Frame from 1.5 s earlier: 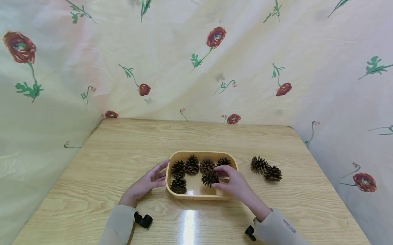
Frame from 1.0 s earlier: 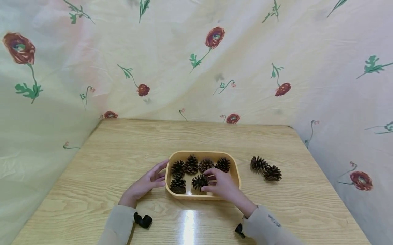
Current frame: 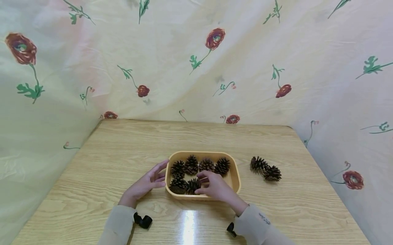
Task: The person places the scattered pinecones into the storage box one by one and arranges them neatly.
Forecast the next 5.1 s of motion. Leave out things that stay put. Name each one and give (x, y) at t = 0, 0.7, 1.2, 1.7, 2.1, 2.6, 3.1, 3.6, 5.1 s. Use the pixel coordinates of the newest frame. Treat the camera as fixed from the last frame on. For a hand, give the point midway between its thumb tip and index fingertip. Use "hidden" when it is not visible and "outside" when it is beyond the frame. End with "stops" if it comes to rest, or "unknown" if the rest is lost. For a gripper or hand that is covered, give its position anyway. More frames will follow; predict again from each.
right hand: (202, 185) (221, 180) (235, 179) (255, 178) (274, 179) (285, 176) stops

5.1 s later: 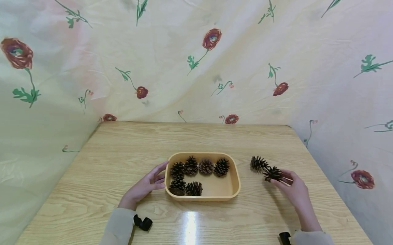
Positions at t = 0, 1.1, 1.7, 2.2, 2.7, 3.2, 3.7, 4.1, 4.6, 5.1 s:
brown pinecone: (273, 174) (251, 170) (236, 172) (224, 175) (216, 177) (212, 180) (211, 182) (211, 182) (214, 184) (214, 186)
right hand: (282, 175) (261, 170) (245, 172) (234, 176) (226, 178) (220, 182) (216, 181) (216, 181) (219, 180) (227, 178)

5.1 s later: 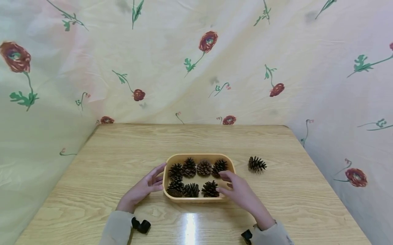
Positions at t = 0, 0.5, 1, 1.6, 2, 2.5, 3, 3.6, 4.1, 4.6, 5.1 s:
brown pinecone: (257, 164) (257, 164) (257, 164) (257, 164) (256, 164) (253, 164) (253, 165) (252, 164) (247, 165) (235, 173) (228, 179)
right hand: (224, 181) (240, 175) (260, 166) (270, 162) (267, 164) (267, 166) (266, 167) (265, 165) (261, 166) (249, 172) (241, 179)

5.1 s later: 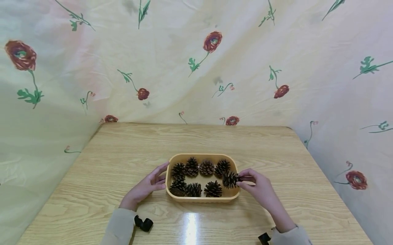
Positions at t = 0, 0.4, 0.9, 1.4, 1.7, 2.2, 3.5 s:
brown pinecone: (231, 180) (227, 183) (224, 185) (229, 184) (229, 185) stops
right hand: (244, 180) (240, 183) (237, 184) (240, 183) stops

